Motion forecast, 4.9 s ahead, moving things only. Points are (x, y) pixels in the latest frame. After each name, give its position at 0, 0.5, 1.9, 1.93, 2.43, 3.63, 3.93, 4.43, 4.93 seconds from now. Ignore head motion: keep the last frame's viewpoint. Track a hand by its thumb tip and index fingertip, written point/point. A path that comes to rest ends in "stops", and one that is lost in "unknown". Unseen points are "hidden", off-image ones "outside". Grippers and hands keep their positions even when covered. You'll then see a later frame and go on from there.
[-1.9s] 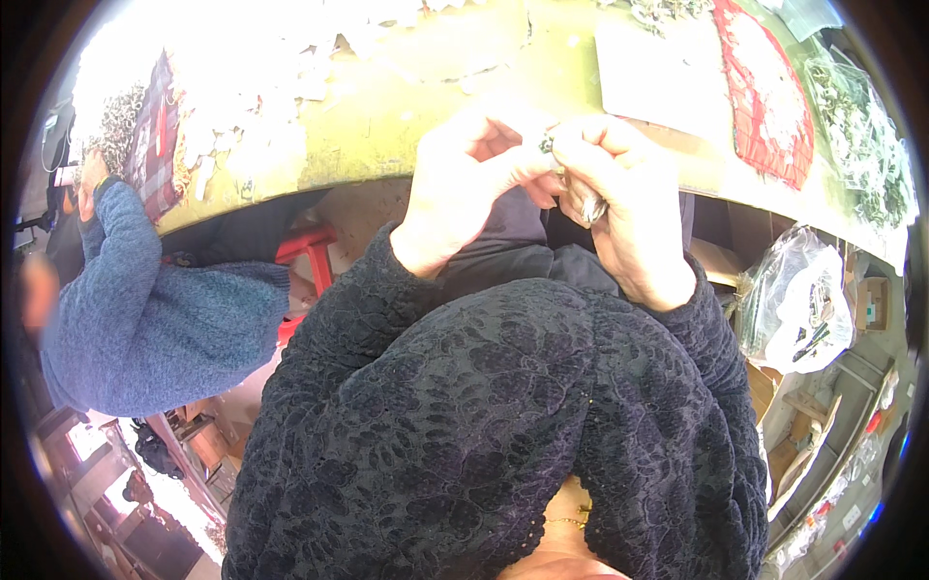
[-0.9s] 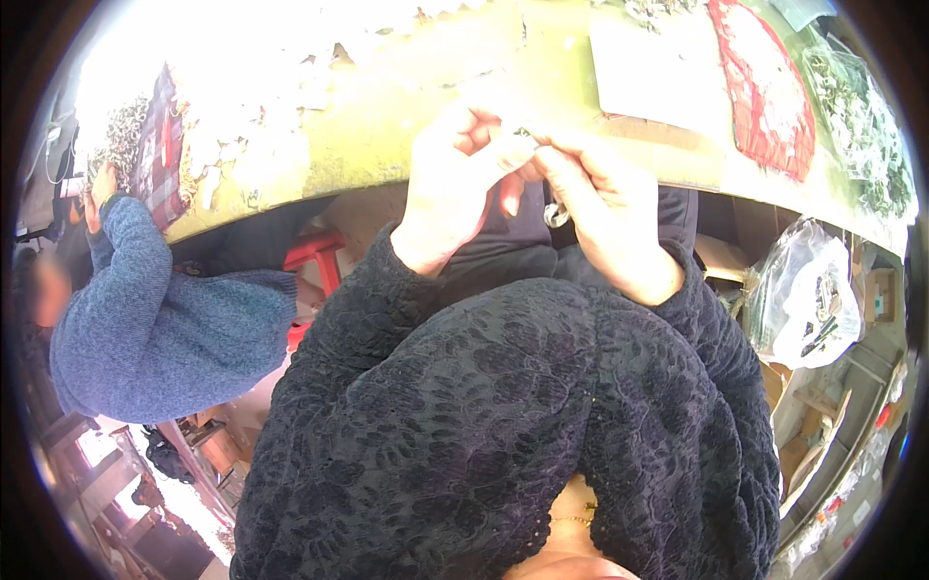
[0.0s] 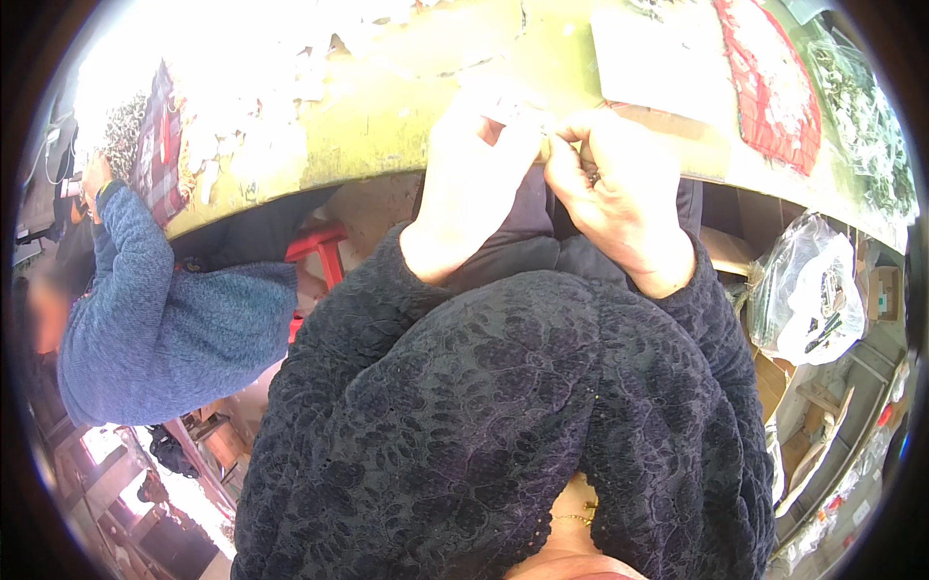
white plastic hinged case: (508, 107) (517, 117) (531, 123) (533, 121) (545, 121) (563, 70) (571, 69) stops
metal keychain clasp: (589, 171) (592, 167) (583, 184) (584, 183) hidden (589, 144) (585, 144) (581, 136) (584, 136)
left hand: (532, 115)/(531, 113) (509, 109)/(528, 116) (518, 113)/(535, 122) (521, 114)/(537, 121) (555, 145)/(577, 123) (556, 78)/(577, 76) (559, 74)/(583, 74) (558, 69)/(585, 68) (552, 77)/(578, 73)
right hand: (549, 138)/(562, 135) (549, 146)/(555, 142) (556, 140)/(553, 151) (556, 141)/(553, 151) (564, 147)/(574, 99) (685, 59)/(683, 47) (684, 63)/(691, 56) (599, 86)/(599, 66) (585, 83)/(584, 73)

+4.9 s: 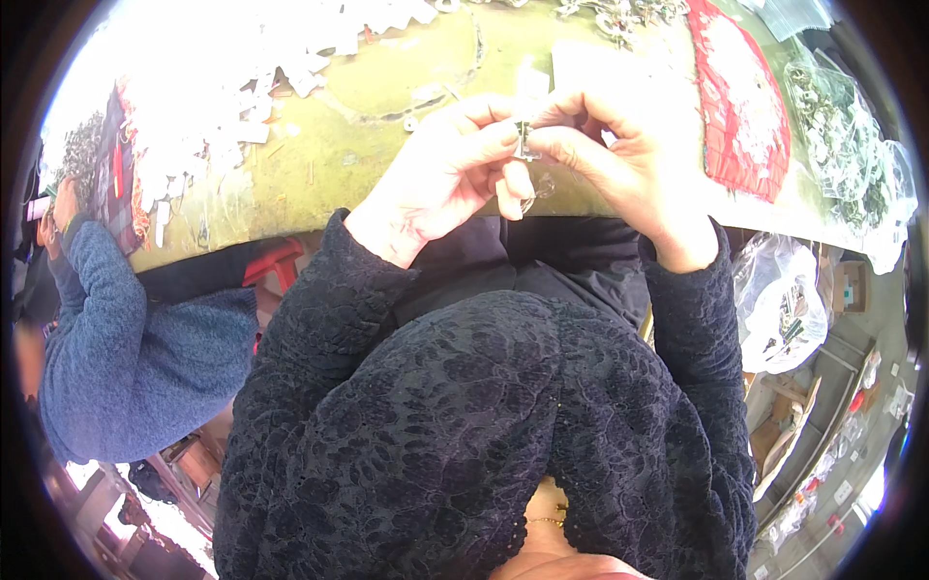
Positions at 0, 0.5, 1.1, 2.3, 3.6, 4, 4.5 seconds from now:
white plastic hinged case: (528, 119) (516, 118) (517, 113) (525, 121) (563, 217) (575, 189) (561, 183)
metal keychain clasp: (536, 190) (527, 196) (533, 192) (545, 174) (546, 257) (574, 233) (580, 239)
left hand: (504, 126)/(534, 117) (494, 132)/(523, 117) (500, 132)/(525, 116) (504, 125)/(532, 118) (552, 188)/(570, 191) (573, 211)/(582, 169) (554, 183)/(571, 158)
right hand: (541, 131)/(540, 119) (608, 92)/(608, 82) (639, 94)/(643, 86) (542, 133)/(545, 115) (587, 242)/(586, 209) (603, 233)/(597, 193) (583, 232)/(580, 202)

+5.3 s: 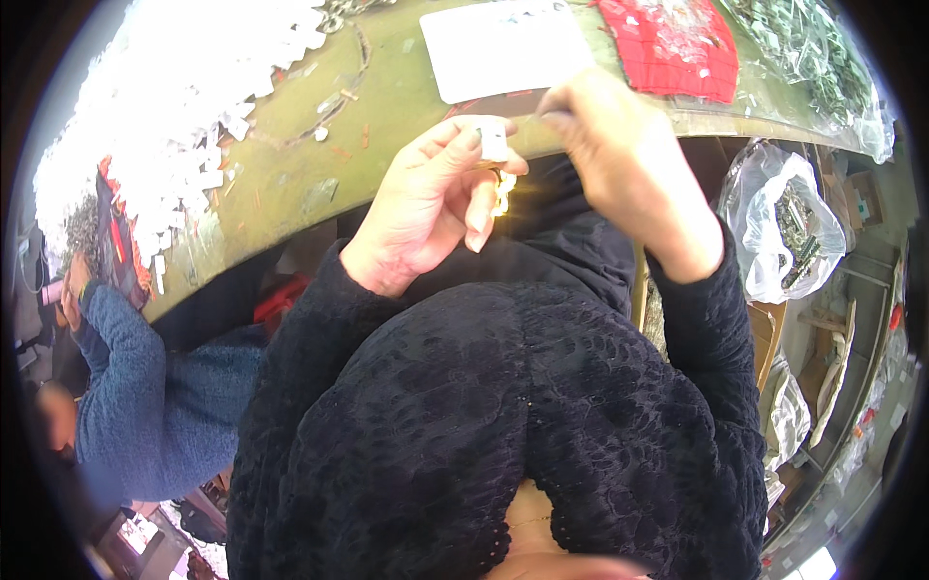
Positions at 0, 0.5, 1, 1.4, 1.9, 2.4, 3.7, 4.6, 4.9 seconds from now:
white plastic hinged case: (492, 141) (479, 186) (461, 172) (468, 161) hidden hidden hidden hidden hidden
metal keychain clasp: (501, 191) (474, 233) (467, 228) (463, 209) hidden hidden hidden hidden hidden
small green circuit board: hidden hidden hidden hidden hidden outside (455, 116) (414, 141) (421, 117)
thin metal pry tool: (549, 116) (495, 191) hidden hidden hidden hidden hidden hidden hidden
left hand: (462, 127)/(500, 133) (461, 169)/(487, 177) (435, 156)/(473, 160) (453, 141)/(474, 144) outside outside (432, 128)/(433, 116) (273, 69)/(265, 71) (268, 84)/(269, 82)
right hand: (575, 127)/(566, 110) (514, 191)/(514, 178) (500, 190)/(498, 170) (504, 180)/(493, 153) unknown

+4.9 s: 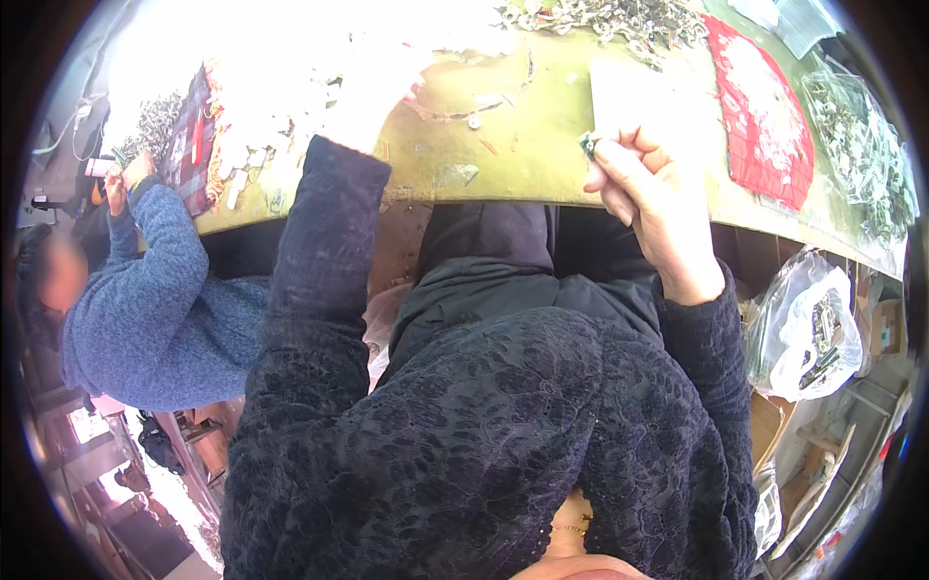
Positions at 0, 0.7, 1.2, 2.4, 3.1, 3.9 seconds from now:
white plastic hinged case: hidden (566, 150) (566, 160) (574, 150) (583, 148) (566, 111)
metal keychain clasp: hidden hidden hidden hidden (602, 212) (581, 187)
small green circuit board: (588, 145) (589, 158) (580, 173) hidden hidden (571, 129)
left hand: (426, 56)/(424, 54) (574, 166)/(573, 146) (577, 174)/(562, 165) (568, 159)/(583, 164) (577, 153)/(600, 136) (561, 119)/(586, 117)
right hand: (601, 144)/(594, 147) (605, 164)/(593, 178) (595, 194)/(589, 166) (589, 185)/(586, 173) (636, 146)/(645, 118) (675, 80)/(676, 74)

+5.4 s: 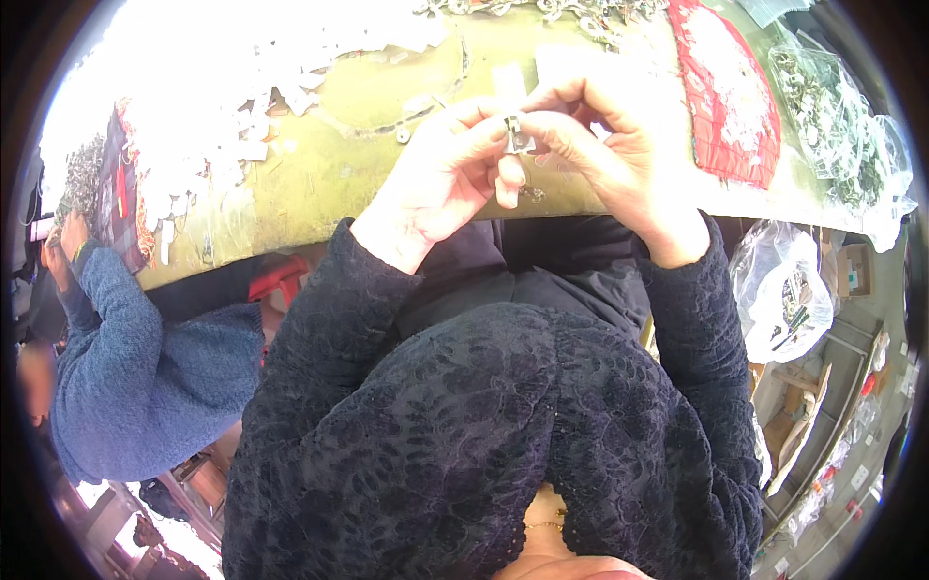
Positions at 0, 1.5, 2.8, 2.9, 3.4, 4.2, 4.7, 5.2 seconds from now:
white plastic hinged case: (514, 109) (525, 117) (556, 205) (570, 207) (591, 203) (612, 233) (617, 225) (615, 254)
metal keychain clasp: (530, 191) (535, 198) (540, 266) (557, 272) (569, 276) (614, 270) (613, 269) (603, 292)
thin metal pry tool: hidden hidden hidden hidden hidden (731, 184) (711, 218) (623, 264)
left hand: (494, 117)/(520, 110) (506, 122)/(532, 119) (549, 184)/(565, 186) (557, 200)/(568, 182) (573, 204)/(590, 184) (609, 218)/(620, 216) (609, 213)/(625, 213) (608, 234)/(620, 244)
right hand: (534, 124)/(533, 106) (549, 130)/(552, 117) (575, 266)/(589, 226) (588, 262)/(604, 232) (598, 268)/(618, 225) (724, 218)/(734, 208) (728, 225)/(729, 215) (628, 270)/(623, 235)

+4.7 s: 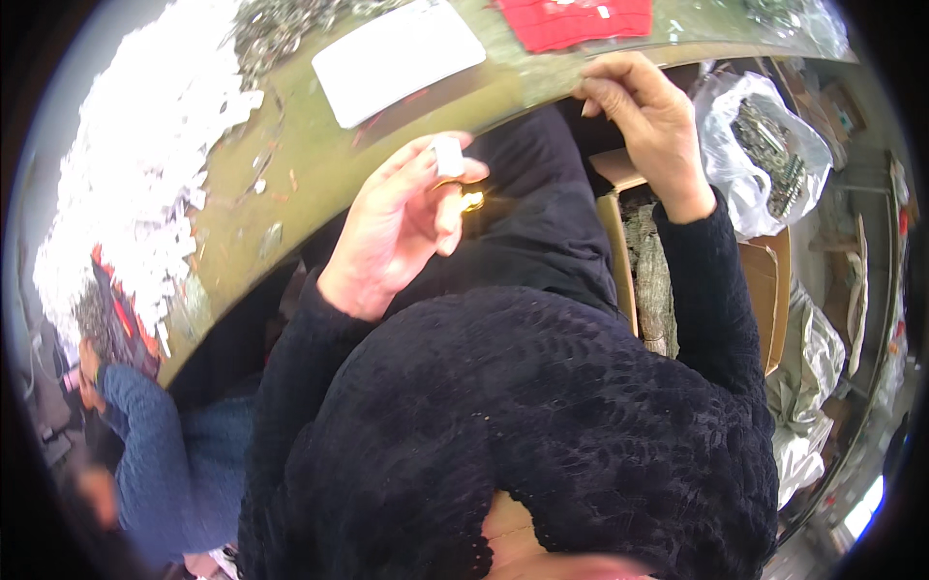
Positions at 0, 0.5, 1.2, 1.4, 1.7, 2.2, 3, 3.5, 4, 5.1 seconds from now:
white plastic hinged case: (449, 157) (440, 185) (414, 179) (410, 173) (419, 194) hidden hidden hidden hidden hidden
metal keychain clasp: (470, 200) (450, 228) (433, 229) (432, 220) (432, 241) hidden hidden hidden hidden hidden
thin metal pry tool: (572, 93) (461, 190) (435, 149) (430, 159) (478, 116) (542, 65) hidden hidden hidden hidden
left hand: (422, 151)/(459, 141) (414, 171)/(446, 173) (394, 168)/(425, 166) (389, 164)/(424, 151) (400, 178)/(420, 176) (350, 142)/(359, 125) (220, 109)/(219, 103) (206, 132)/(213, 118) (211, 134)/(211, 119) (220, 141)/(240, 120)
right hand: (592, 88)/(585, 77) (466, 193)/(424, 164) (434, 163)/(429, 146) (434, 161)/(428, 148) (443, 199)/(434, 183) (564, 21)/outside (533, 71)/(516, 44) (236, 152)/(242, 134) (229, 142)/(228, 129) outside

